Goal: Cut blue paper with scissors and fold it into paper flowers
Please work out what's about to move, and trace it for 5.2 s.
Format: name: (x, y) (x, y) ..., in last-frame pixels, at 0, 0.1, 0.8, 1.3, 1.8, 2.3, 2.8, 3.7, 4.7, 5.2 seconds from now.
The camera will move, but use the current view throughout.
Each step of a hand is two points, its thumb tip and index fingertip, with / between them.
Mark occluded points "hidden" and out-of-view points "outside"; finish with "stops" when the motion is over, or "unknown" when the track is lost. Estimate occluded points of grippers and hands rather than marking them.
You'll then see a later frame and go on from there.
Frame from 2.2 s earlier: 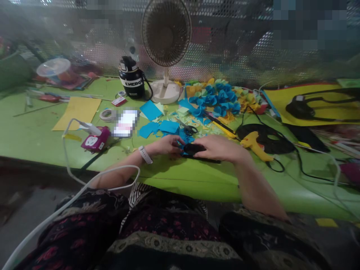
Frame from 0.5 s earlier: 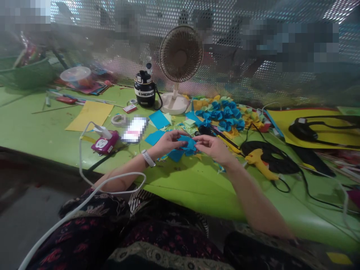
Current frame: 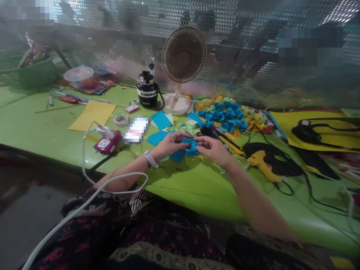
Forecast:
left hand: (197, 144)/(197, 137) (197, 144)/(197, 137) (197, 140)/(194, 134) (197, 142)/(196, 136) (198, 144)/(194, 140) (198, 146)/(192, 141) (198, 149)/(193, 144) (199, 151)/(197, 137) stops
right hand: (200, 147)/(198, 140) (200, 147)/(197, 139) (198, 147)/(193, 145) (198, 145)/(196, 146) (200, 144)/(198, 144) (200, 144)/(198, 144) (200, 143)/(199, 141) (201, 139)/(202, 135) stops

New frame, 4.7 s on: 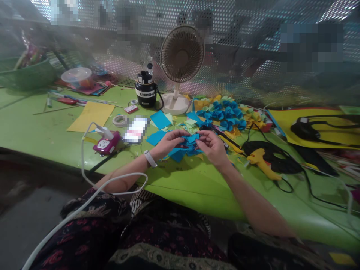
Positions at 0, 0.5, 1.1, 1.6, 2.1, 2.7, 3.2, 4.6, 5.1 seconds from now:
left hand: (193, 138)/(195, 134) (193, 140)/(196, 135) (194, 140)/(196, 134) (195, 140)/(195, 134) (192, 140)/(197, 136) (191, 140)/(197, 137) (193, 143)/(197, 141) (194, 133)/(193, 143) (195, 135)/(196, 141)
right hand: (201, 139)/(203, 132) (201, 140)/(202, 133) (201, 141)/(202, 132) (203, 140)/(200, 137) (203, 140)/(198, 139) (202, 141)/(196, 139) (202, 141)/(197, 139) (201, 142)/(195, 140) (200, 141)/(196, 135)

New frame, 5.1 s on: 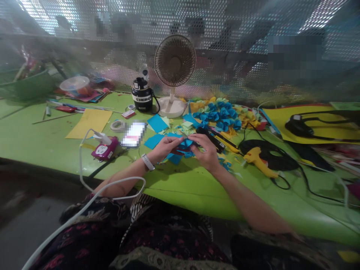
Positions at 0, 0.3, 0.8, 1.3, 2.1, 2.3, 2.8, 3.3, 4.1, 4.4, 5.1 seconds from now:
left hand: (190, 137)/(193, 143) (191, 137)/(192, 143) (191, 137)/(189, 141) (190, 134)/(189, 141) (191, 143)/(192, 140) (190, 142)/(192, 139) (189, 142)/(193, 139) (189, 142)/(193, 139) (190, 146)/(194, 144) (190, 141)/(193, 132) (186, 136)/(189, 132)
right hand: (197, 142)/(192, 137) (195, 143)/(191, 140) (186, 150)/(185, 140) (200, 141)/(197, 134) (195, 144)/(195, 135) (198, 141)/(198, 132) (198, 141)/(198, 133) (199, 140)/(198, 133) (195, 146)/(190, 140) (199, 143)/(192, 141) (198, 139)/(197, 142)

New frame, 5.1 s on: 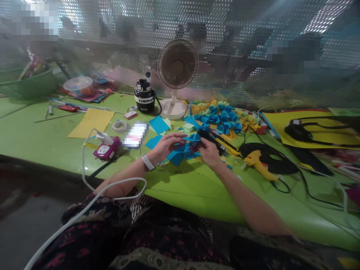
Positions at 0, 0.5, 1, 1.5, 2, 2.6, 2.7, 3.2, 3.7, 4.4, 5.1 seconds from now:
folded blue paper flower: (192, 140) (192, 141) (189, 147) (189, 148) (188, 148) (188, 148) (188, 148) (187, 149) (188, 148) (188, 148) (187, 144)
left hand: (188, 138)/(191, 134) (188, 138)/(190, 134) (190, 143)/(193, 138) (191, 143)/(194, 139) (191, 146)/(193, 143) (189, 146)/(194, 144) (188, 146)/(193, 145) (188, 146)/(193, 144) (187, 146)/(194, 143) (189, 148)/(197, 142) (189, 153)/(194, 134)
right hand: (199, 141)/(198, 144) (200, 141)/(197, 144) (201, 146)/(192, 141) (200, 146)/(192, 143) (197, 148)/(194, 148) (192, 149)/(193, 149) (191, 149)/(193, 149) (195, 149)/(193, 151) (196, 147)/(193, 150) (196, 150)/(188, 146) (193, 145)/(187, 138)

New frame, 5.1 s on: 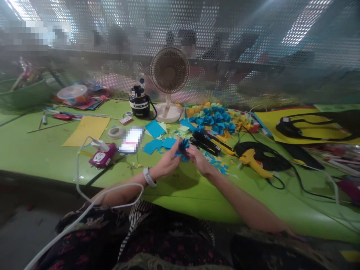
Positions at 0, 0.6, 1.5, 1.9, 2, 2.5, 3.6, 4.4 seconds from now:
folded blue paper flower: (183, 147) (184, 146) (184, 147) (182, 146) (182, 146) (181, 147) (186, 169) (186, 169)
small blue paper piece: hidden hidden hidden hidden hidden hidden (170, 143) (171, 135)
left hand: (186, 156)/(189, 137) (186, 146)/(188, 139) (187, 146)/(186, 140) (184, 146)/(183, 148) (183, 146)/(181, 149) (182, 145)/(179, 148) (179, 148)/(177, 148) (182, 136)/(177, 135)
right hand: (189, 148)/(183, 141) (192, 147)/(187, 140) (192, 147)/(191, 143) (189, 148)/(191, 147) (189, 148)/(190, 147) (192, 147)/(193, 146) (197, 147)/(198, 145) (201, 151)/(203, 149)

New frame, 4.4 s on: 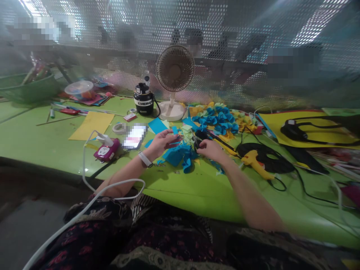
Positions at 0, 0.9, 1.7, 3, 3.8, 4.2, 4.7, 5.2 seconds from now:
right hand: (203, 150)/(205, 148) (196, 147)/(202, 146) (196, 154)/(200, 149) (195, 150)/(202, 149) stops

